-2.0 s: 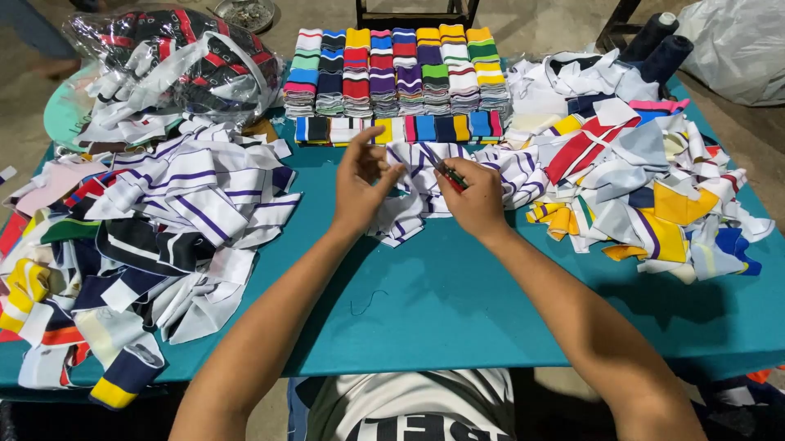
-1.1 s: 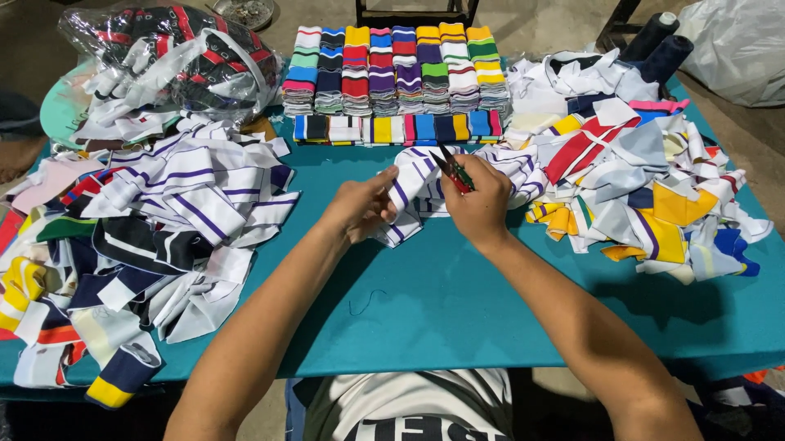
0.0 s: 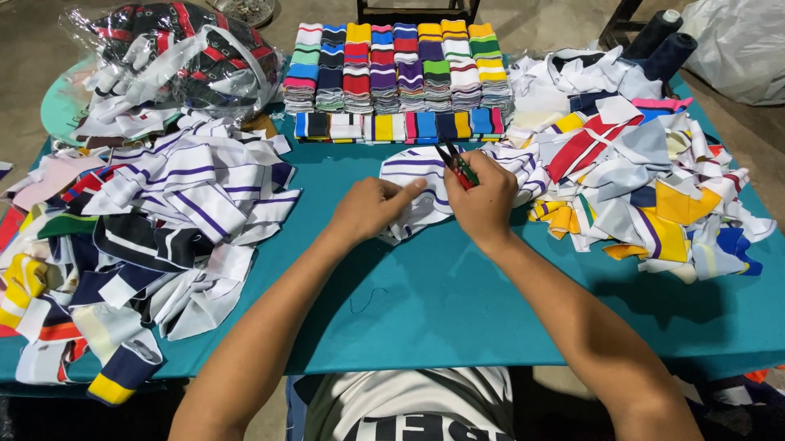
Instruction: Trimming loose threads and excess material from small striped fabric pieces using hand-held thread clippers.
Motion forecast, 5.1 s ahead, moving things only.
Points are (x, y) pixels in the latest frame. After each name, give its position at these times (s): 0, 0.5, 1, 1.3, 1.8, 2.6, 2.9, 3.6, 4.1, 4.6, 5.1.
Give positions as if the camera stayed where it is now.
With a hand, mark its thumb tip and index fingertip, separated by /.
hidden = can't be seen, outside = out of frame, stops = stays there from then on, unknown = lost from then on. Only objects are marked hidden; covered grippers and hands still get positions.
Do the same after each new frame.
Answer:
red and green thread clippers: (459, 168) (445, 176) (448, 165) (447, 171) (446, 176) (418, 198) (418, 187) (423, 184) (427, 183) (432, 181) (433, 181)
white fabric with purple stripes: (442, 186) (443, 184) (442, 184) (444, 185) (443, 184) (456, 178) (456, 176) (460, 176) stops
left hand: (423, 182)/(409, 212) (404, 172)/(391, 175) (401, 166)/(388, 181) (413, 174)/(400, 192) (403, 184)/(372, 111) (403, 174)/(395, 130) (410, 179)/(402, 129) (414, 181)/(398, 123) (421, 185)/(406, 128) (427, 194)/(410, 131) (429, 198)/(412, 131)
right hand: (454, 159)/(453, 169) (440, 170)/(439, 183) (431, 170)/(437, 190) (431, 171)/(437, 192) (433, 179)/(431, 189) (425, 181)/(416, 220) (425, 173)/(416, 209) (427, 170)/(421, 206) (430, 168)/(424, 204) stops

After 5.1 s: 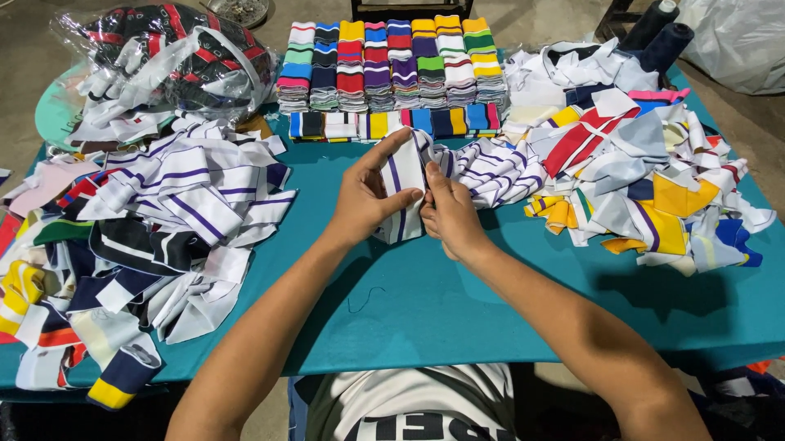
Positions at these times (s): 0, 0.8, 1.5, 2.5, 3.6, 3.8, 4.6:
red and green thread clippers: (429, 179) (432, 178) (438, 175) (518, 119) (456, 160) (451, 165) (420, 202)
white fabric with purple stripes: (461, 173) (463, 173) (468, 172) (447, 176) (435, 185) (434, 185) (447, 174)
left hand: (424, 197)/(407, 130) (430, 205)/(412, 129) (432, 216)/(420, 137) (370, 169)/(373, 141) (365, 168)/(382, 166) (401, 186)/(395, 193) (388, 181)/(376, 154)
right hand: (431, 164)/(426, 200) (434, 159)/(428, 196) (440, 154)/(434, 192) (506, 118)/(509, 109) (434, 160)/(442, 156) (433, 162)/(439, 176) (418, 182)/(417, 221)

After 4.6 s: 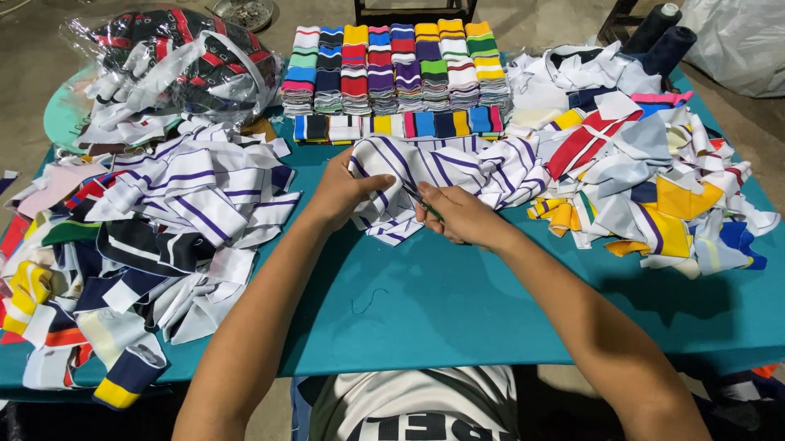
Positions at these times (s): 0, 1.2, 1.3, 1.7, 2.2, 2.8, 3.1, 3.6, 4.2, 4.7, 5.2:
red and green thread clippers: (424, 203) (417, 189) stops
left hand: (393, 182)/(381, 155) (400, 173)/(387, 144) (399, 173)/(386, 144) (394, 172)/(382, 142) (398, 176)/(386, 141) (394, 171)/(378, 138) (399, 176)/(384, 140) (397, 177)/(383, 139) (400, 182)/(387, 145) stops

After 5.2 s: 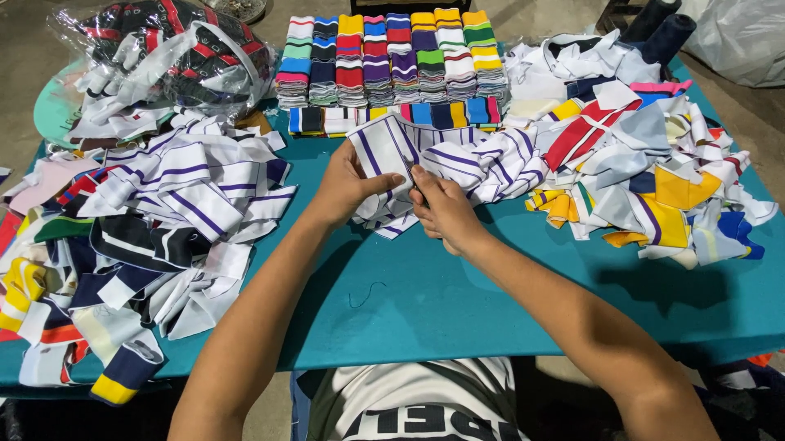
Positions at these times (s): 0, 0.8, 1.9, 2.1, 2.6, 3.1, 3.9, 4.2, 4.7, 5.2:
left hand: (399, 180)/(387, 143) (403, 192)/(394, 156) (409, 201)/(405, 160) (400, 162)/(404, 154) (403, 167)/(401, 145) (402, 164)/(400, 143) (406, 169)/(397, 139) (408, 169)/(399, 139) (411, 177)/(403, 143) (412, 184)/(407, 149)

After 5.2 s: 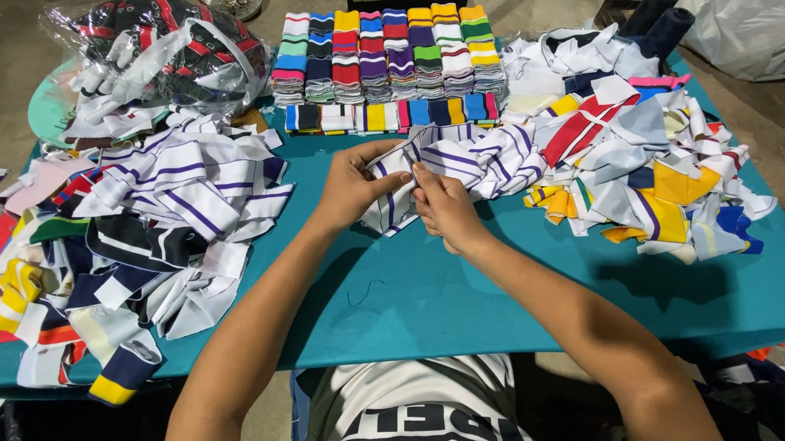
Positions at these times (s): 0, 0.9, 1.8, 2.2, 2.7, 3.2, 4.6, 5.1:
red and green thread clippers: (415, 172) (417, 171) (418, 173) (417, 170) (442, 165) (418, 190) (475, 140) (470, 144)
white fabric with purple stripes: (459, 162) (461, 162) (460, 161) (464, 163) (468, 165) (468, 165) (451, 176) (448, 176)
long white strip with a purple stripe: hidden hidden hidden hidden (387, 182) (355, 184) (201, 124) hidden
left hand: (411, 180)/(405, 144) (416, 186)/(415, 147) (410, 186)/(406, 147) (412, 188)/(411, 148) (399, 159)/(396, 135) (306, 118)/(302, 109) (56, 29)/(84, 33) unknown
right hand: (416, 163)/(421, 200) (420, 161)/(422, 199) (421, 158)/(420, 197) (420, 159)/(427, 200) (414, 164)/(424, 181) (385, 217)/(415, 210) (452, 144)/(446, 148) (447, 149)/(445, 154)

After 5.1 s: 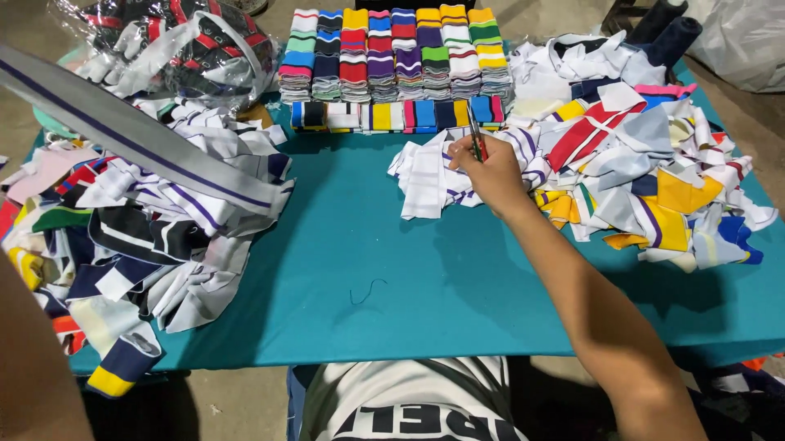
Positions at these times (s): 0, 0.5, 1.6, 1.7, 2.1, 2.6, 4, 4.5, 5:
red and green thread clippers: (477, 141) (469, 146) (448, 170) (442, 166) (448, 162) (466, 152) (467, 144) (500, 130) (472, 147)
white fabric with purple stripes: (454, 173) (450, 174) (450, 169) (452, 162) (459, 161) (446, 170) (438, 183) (449, 186) (436, 184)
long white strip with a purple stripe: hidden hidden (207, 175) (213, 167) (178, 182) stops
right hand: (454, 146)/(452, 150) (451, 153)/(447, 156) (428, 187)/(439, 154) (434, 180)/(437, 157) (430, 168)/(431, 152) (440, 153)/(445, 145) (443, 165)/(451, 166) (478, 135)/(486, 125) (459, 158)/(455, 147)

